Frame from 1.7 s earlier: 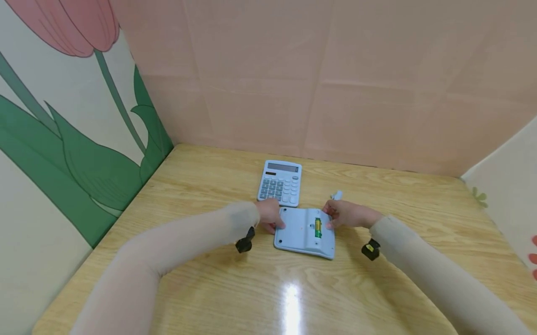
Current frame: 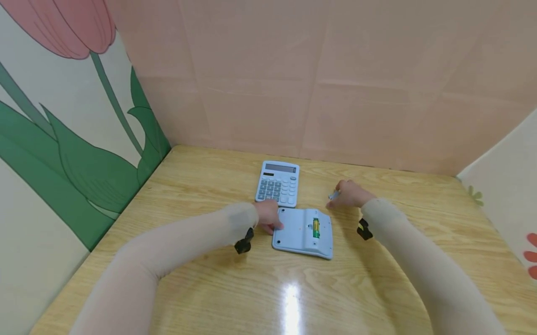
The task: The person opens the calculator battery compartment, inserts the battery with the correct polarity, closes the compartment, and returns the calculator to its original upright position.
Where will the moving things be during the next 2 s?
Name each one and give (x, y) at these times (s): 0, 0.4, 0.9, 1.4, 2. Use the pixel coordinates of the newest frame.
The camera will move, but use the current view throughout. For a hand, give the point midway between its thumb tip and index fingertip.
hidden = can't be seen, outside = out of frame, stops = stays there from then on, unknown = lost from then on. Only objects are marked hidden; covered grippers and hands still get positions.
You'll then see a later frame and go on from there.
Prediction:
light blue battery cover: (334, 196) (334, 196) (334, 196) (337, 192) (322, 211)
right hand: (343, 198) (342, 199) (342, 199) (344, 191) (330, 209)

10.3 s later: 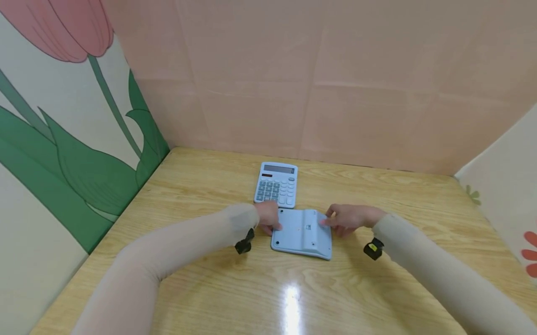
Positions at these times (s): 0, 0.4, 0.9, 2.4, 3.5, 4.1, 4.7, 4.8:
light blue calculator: (301, 233) (301, 233) (301, 233) (298, 202) (305, 181) stops
light blue battery cover: (314, 229) (314, 229) (314, 229) (312, 205) hidden hidden hidden hidden
left hand: (289, 225) (289, 225) (289, 224) (286, 192) (293, 179) (291, 187) (285, 173) (284, 170)
right hand: (333, 222) (330, 227) (329, 228) (334, 193) (348, 174) (345, 181) stops

